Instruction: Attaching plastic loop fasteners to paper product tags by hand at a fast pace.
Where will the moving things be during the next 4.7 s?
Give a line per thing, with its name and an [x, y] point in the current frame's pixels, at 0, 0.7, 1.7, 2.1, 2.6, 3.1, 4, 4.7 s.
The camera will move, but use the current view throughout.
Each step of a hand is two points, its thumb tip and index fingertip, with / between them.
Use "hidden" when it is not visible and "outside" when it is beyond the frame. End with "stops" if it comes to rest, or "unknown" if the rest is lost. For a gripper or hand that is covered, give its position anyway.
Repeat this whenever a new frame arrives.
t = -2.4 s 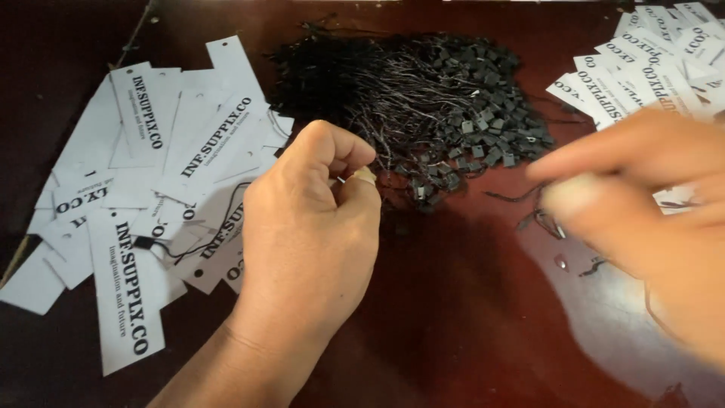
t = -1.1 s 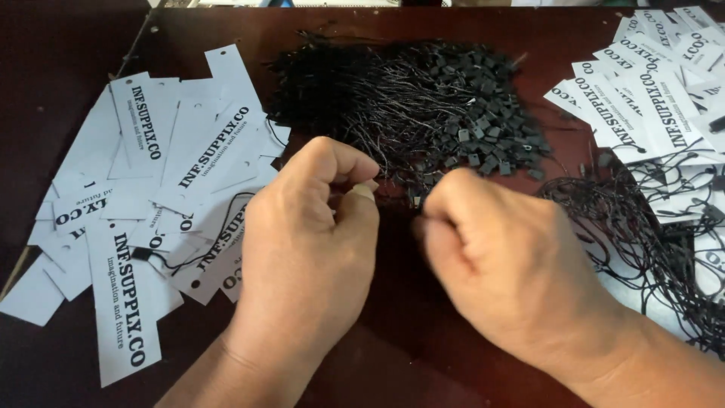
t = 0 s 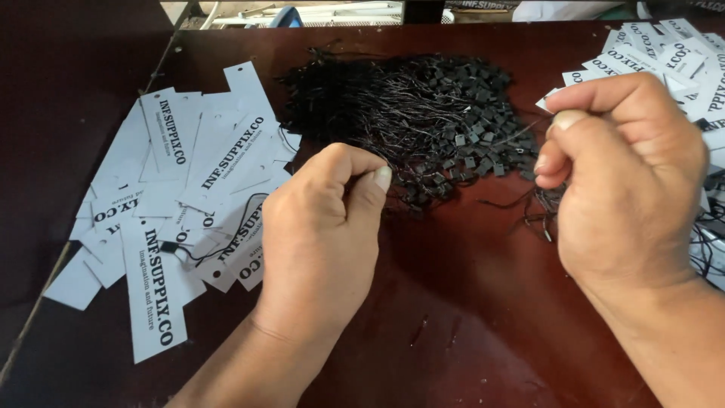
black string loop fastener: [532, 127] [514, 146] [609, 153] [544, 194] [520, 193] [492, 192] [468, 191] [465, 212]
left hand: [374, 177]/[383, 181] [457, 188]/[442, 121] [386, 157]/[376, 173] [410, 171]/[397, 188] [437, 223]/[435, 233] [428, 185]/[422, 198] [443, 211]/[468, 176] [448, 207]/[456, 176]
right hand: [570, 121]/[556, 107] [534, 138]/[532, 125] [624, 162]/[628, 141] [562, 198]/[549, 175] [479, 238]/[478, 195] [525, 188]/[519, 194] [490, 226]/[489, 193] [476, 238]/[488, 250]

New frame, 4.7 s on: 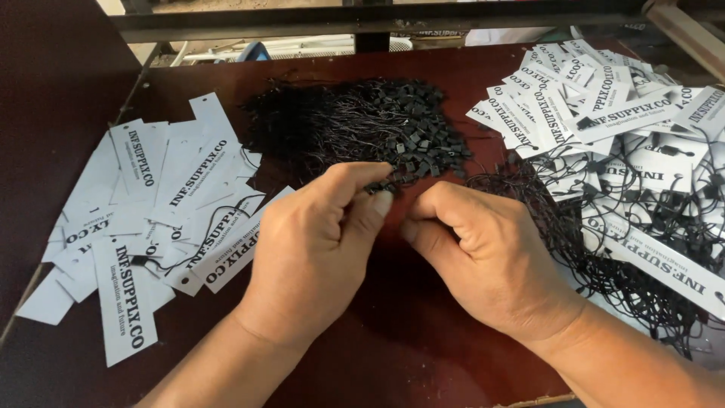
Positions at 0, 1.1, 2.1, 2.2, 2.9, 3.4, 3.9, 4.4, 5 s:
white printed paper tag: [198, 178] [204, 164] [167, 160] [192, 166] [414, 231] [415, 240] [418, 248] [420, 255] [422, 253]
black string loop fastener: [394, 202] [443, 266] [441, 266] [441, 266] hidden hidden hidden hidden hidden
left hand: [379, 198]/[385, 173] [197, 186]/[171, 197] [158, 171]/[135, 181] [182, 171]/[182, 152] [427, 190]/[438, 173] [426, 187]/[446, 206] [428, 188]/[450, 207] [428, 197]/[453, 205] [427, 193]/[453, 200]
right hand: [407, 223]/[415, 232] [425, 206]/[429, 223] [425, 203]/[428, 221] [426, 203]/[429, 220] [446, 181]/[442, 190] [455, 176]/[463, 179] [449, 179]/[457, 183] [453, 182]/[469, 177] [463, 180]/[465, 184]

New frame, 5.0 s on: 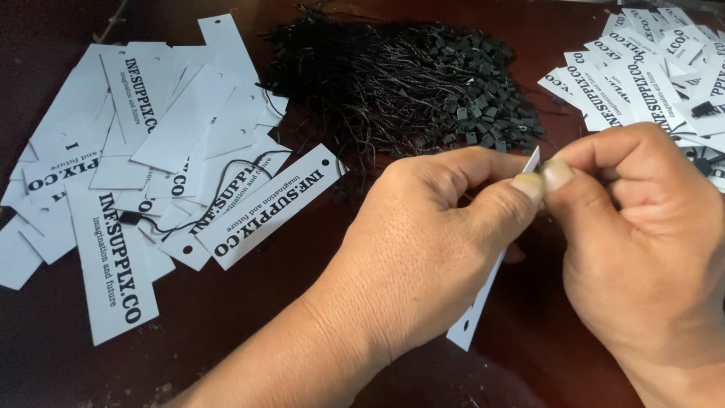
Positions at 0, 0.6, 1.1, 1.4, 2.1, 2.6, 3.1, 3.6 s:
white printed paper tag: [496, 255] [492, 235] [492, 233] [493, 224] [565, 125] [513, 212] [509, 255] [519, 251]
left hand: [535, 181]/[553, 192] [517, 161]/[550, 178] [509, 174]/[552, 176] [519, 166]/[531, 183] [554, 164]/[557, 97] [540, 149]/[511, 112] [536, 181]/[549, 172] [542, 175]/[541, 155]
right hand: [553, 166]/[555, 171] [537, 169]/[544, 178] [550, 160]/[561, 168] [533, 176]/[544, 177] [553, 164]/[557, 174] [542, 159]/[555, 171] [540, 170]/[558, 179] [533, 167]/[553, 179]

